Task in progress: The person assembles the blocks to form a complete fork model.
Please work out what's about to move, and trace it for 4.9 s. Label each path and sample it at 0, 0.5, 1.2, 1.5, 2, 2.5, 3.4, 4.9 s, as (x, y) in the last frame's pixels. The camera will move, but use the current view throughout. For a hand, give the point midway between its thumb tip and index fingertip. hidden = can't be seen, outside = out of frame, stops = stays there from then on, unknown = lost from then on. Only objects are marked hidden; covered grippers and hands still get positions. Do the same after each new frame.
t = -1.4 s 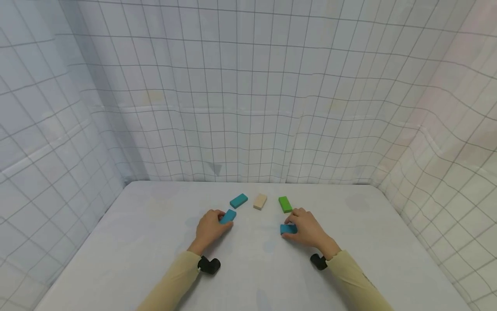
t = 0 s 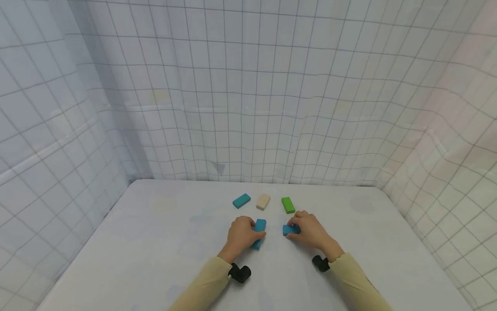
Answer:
long blue block: (296, 231) (296, 231) (296, 231) (297, 229) (295, 230) (287, 223) (277, 215) (268, 212)
right hand: (280, 232) (280, 232) (280, 232) (284, 232) (286, 232) (278, 224) (270, 216) (264, 213)

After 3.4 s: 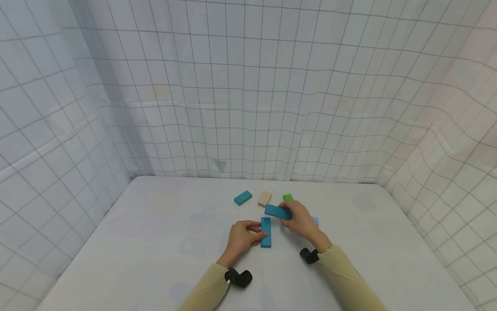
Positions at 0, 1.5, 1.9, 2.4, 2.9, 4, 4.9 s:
long blue block: (279, 213) (269, 210) (268, 212) stops

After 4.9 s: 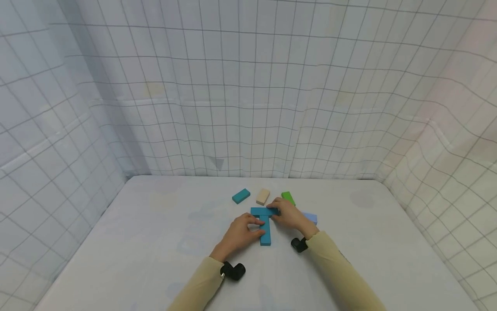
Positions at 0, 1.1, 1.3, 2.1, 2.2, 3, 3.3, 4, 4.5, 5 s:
lavender block: (308, 218) (308, 218) (308, 218) (308, 218) (308, 218) (308, 217) (307, 219) (301, 226) (291, 235) (285, 245)
right hand: (261, 212) (261, 213) (261, 213) (264, 210) (268, 209) (292, 217) (295, 219) (290, 226) (279, 234) (274, 241)

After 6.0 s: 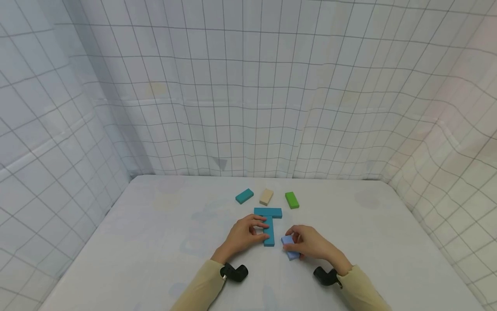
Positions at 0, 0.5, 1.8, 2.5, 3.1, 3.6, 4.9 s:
lavender block: (290, 247) (290, 248) (273, 261) (270, 260) (270, 259) stops
right hand: (276, 242) (282, 248) (264, 262) stops

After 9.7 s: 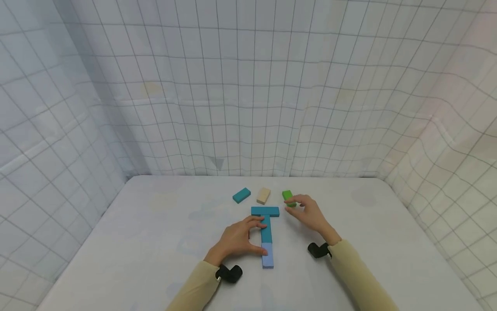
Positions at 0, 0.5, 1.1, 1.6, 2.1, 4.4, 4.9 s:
green block: (289, 199) (289, 198) (288, 201) (287, 202) (283, 199) (276, 199) (277, 200)

